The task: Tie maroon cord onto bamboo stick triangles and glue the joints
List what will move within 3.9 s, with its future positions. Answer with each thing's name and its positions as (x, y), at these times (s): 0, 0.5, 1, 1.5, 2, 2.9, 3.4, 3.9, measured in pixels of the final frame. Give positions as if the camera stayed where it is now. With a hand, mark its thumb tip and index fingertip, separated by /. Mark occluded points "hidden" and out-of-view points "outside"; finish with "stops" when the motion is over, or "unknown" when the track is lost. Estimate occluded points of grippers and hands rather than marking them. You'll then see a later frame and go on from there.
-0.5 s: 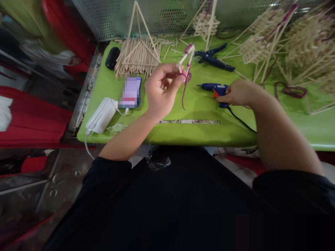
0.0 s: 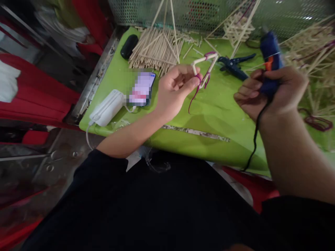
small bamboo triangle with maroon cord: (205, 68) (203, 92) (208, 101) (216, 99) (215, 99) (208, 85) (209, 85) (210, 87)
blue hot glue gun: (271, 59) (260, 73) (252, 80) (266, 73) (268, 74) hidden hidden (244, 97)
left hand: (198, 86)/(197, 76) (198, 97)/(195, 87) (202, 105)/(194, 96) (203, 107)/(208, 92) (205, 110)/(204, 106) (201, 98)/(200, 91) (202, 98)/(201, 93) (204, 100)/(202, 95)
right hand: (255, 76)/(258, 79) (233, 89)/(233, 92) (218, 100)/(226, 103) (225, 96)/(235, 101) (228, 94)/(236, 102) unknown

